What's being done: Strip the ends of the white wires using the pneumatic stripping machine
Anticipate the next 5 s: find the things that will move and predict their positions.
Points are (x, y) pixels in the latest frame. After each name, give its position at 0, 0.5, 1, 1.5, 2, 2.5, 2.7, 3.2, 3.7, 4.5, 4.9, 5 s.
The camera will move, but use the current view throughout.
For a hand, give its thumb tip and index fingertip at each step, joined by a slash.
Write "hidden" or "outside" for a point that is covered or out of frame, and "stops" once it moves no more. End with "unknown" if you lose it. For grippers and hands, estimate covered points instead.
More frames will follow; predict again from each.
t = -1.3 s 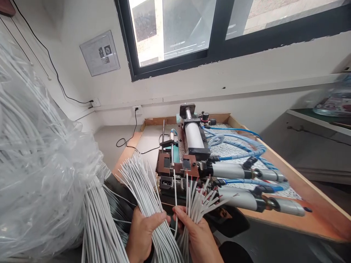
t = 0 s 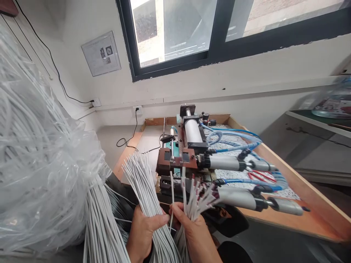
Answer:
bunch of stripped white wires: (191, 214) (190, 201) (194, 211) (194, 211) (192, 204) (194, 216) (196, 220) (192, 218) (191, 204) (184, 205) (197, 220) (198, 220)
left hand: (168, 218)/(165, 205) (163, 211)/(161, 207) (166, 215)/(164, 205) (166, 213)/(162, 206) (167, 213)/(163, 205) (168, 219)/(166, 210) (165, 214)/(162, 209) (172, 222)/(169, 209) (166, 212)/(162, 205) (172, 217)/(169, 204) (165, 214)/(161, 207) (165, 213)/(160, 205)
right hand: (173, 204)/(172, 209) (175, 190)/(175, 197) (176, 202)/(176, 204) (178, 201)/(176, 205) (177, 195)/(177, 198) (175, 206)/(175, 212) (179, 211)/(179, 219) (174, 208)/(174, 211) (175, 196)/(175, 203) (171, 201)/(169, 204) (178, 209)/(179, 215) (179, 208)/(179, 214)

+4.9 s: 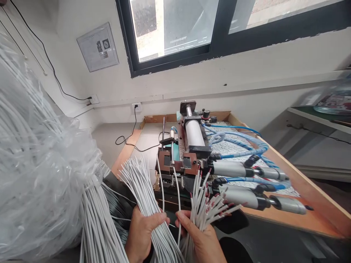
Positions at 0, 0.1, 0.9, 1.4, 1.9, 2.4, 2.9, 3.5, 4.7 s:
small bunch of stripped white wires: hidden hidden hidden hidden hidden (177, 204) (178, 202) (182, 195) (183, 203)
left hand: (165, 215)/(161, 207) (164, 213)/(160, 206) (167, 218)/(161, 207) (163, 218)/(158, 212) (163, 218)/(158, 209) (168, 213)/(164, 207) (169, 212)/(164, 206) (165, 206)/(160, 201) (167, 215)/(165, 206)
right hand: (179, 210)/(179, 216) (179, 209)/(179, 215) (179, 212)/(177, 218) (179, 210)/(178, 215) (185, 245)/(189, 250) (174, 200)/(169, 206) (168, 197)/(163, 204) (175, 191)/(172, 198) (168, 199)/(166, 208)

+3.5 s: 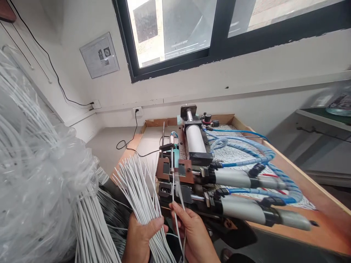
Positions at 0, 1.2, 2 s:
small bunch of stripped white wires: (180, 206) (181, 215) (189, 224)
left hand: (162, 218)/(158, 212) (163, 228)/(162, 218) (158, 221)/(156, 220)
right hand: (173, 201)/(170, 209) (165, 210)/(163, 220) (173, 223)/(169, 225)

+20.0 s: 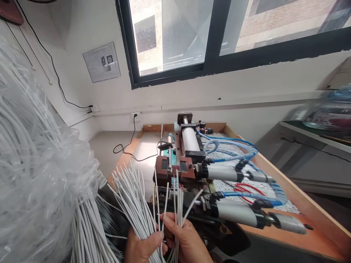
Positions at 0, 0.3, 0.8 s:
small bunch of stripped white wires: (179, 218) (191, 219) (181, 217)
left hand: (160, 230)/(155, 227) (160, 229)/(156, 227) (166, 237)/(162, 234)
right hand: (165, 215)/(162, 219) (173, 209)/(171, 212) (167, 210)/(163, 216)

